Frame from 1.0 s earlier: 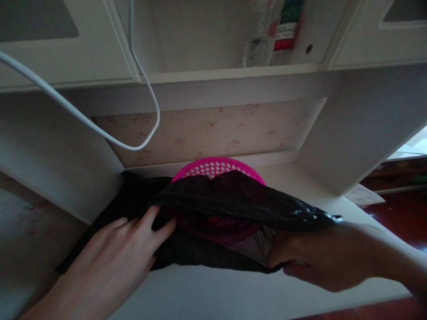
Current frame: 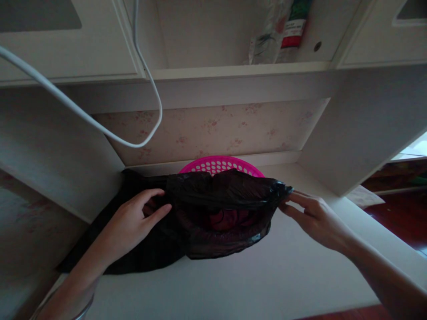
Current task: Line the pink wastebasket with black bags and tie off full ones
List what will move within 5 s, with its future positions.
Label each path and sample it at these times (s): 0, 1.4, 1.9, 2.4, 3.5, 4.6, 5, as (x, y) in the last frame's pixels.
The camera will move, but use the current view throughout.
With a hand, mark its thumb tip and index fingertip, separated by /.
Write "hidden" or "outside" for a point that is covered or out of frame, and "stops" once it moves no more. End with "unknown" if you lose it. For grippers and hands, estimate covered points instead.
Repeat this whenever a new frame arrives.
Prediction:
black trash bag with rubbish: (222, 213) (220, 205) (220, 206) (220, 207) (228, 205) (226, 212) (225, 216)
pink wastebasket: (220, 191) (219, 209) (220, 210) (220, 210) (227, 207) (224, 212) (223, 216)
right hand: (277, 202)/(273, 209) (241, 166)/(240, 168) unknown

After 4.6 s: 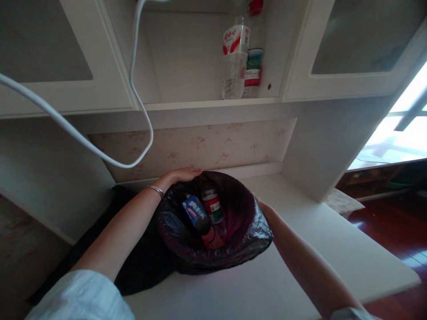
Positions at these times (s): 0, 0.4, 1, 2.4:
black trash bag with rubbish: (213, 223) (212, 227) (211, 228) (212, 240)
pink wastebasket: (212, 224) (211, 228) (209, 229) (212, 236)
right hand: (232, 184)/(225, 190) (232, 188)/(230, 187) (243, 178)/(242, 182) (244, 283)/(243, 269)

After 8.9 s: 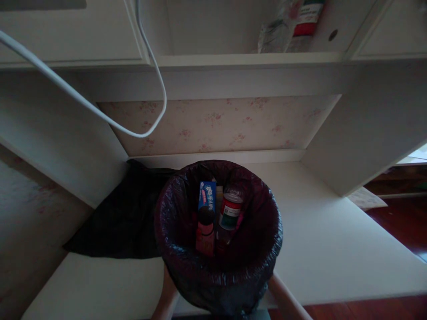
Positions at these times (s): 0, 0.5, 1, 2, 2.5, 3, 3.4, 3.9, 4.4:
black trash bag with rubbish: hidden (218, 236) (219, 233) (212, 208) (213, 205) (212, 208) (212, 202) (212, 211) (207, 210)

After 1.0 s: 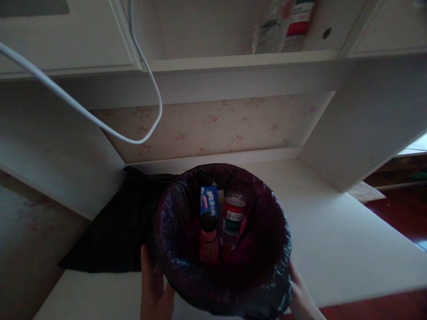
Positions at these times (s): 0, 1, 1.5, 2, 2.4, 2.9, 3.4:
black trash bag with rubbish: (223, 240) (215, 216) (215, 212) (215, 215) (214, 208) (215, 220) (209, 219)
pink wastebasket: (223, 242) (222, 252) stops
left hand: (173, 265)/(141, 249) (155, 197)/(150, 179) (169, 170)/(168, 166) (151, 171)/(152, 166) (152, 157)/(146, 147) (164, 210)/(161, 184) (118, 183)/(110, 178)
right hand: (266, 265)/(272, 229) (276, 175)/(269, 158) (248, 164)/(249, 160) (277, 161)/(277, 155) (267, 142)/(268, 139) (275, 189)/(278, 153) (266, 166)/(262, 151)

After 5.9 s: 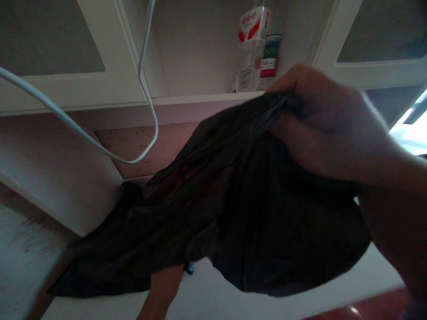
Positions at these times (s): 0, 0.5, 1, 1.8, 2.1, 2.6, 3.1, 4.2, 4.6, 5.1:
black trash bag with rubbish: (257, 204) (210, 254) (204, 239) (195, 237) (201, 247) (213, 252) (208, 248) (215, 236) (212, 240) (210, 253)
right hand: (255, 111)/(252, 114) (227, 217)/(212, 214) (218, 200)/(212, 199) (215, 205)/(209, 204) (222, 210)/(216, 209) (226, 211)/(220, 209) (255, 211)/(255, 210) (284, 200)/(272, 192) (291, 193)/(287, 182) (213, 223)/(204, 211)

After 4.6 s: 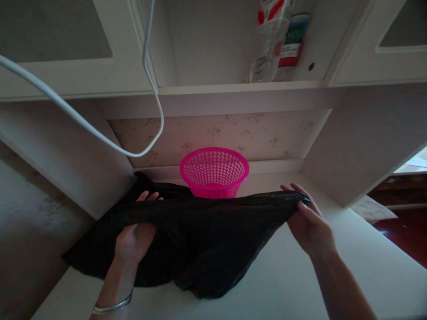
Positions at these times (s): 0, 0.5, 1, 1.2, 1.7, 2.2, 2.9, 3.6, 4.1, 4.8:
black trash bag with rubbish: (210, 238) (207, 252) (215, 250) (217, 253) (214, 261) (216, 260) (217, 263) stops
left hand: (139, 210)/(146, 194) (179, 223)/(174, 200) (169, 222)/(177, 212) (176, 222)/(185, 208) (201, 225)/(199, 217) (216, 215)/(213, 214) (223, 229)/(221, 207) (233, 244)/(235, 231) (231, 256)/(241, 258) (221, 241)/(226, 242)
right hand: (303, 200)/(298, 187) (213, 222)/(205, 208) (284, 234)/(295, 223) (277, 230)/(269, 210) (237, 218)/(234, 226) (237, 228)/(226, 209) (224, 232)/(224, 231) (226, 233)/(223, 232) (227, 221)/(223, 209) (244, 216)/(237, 220)

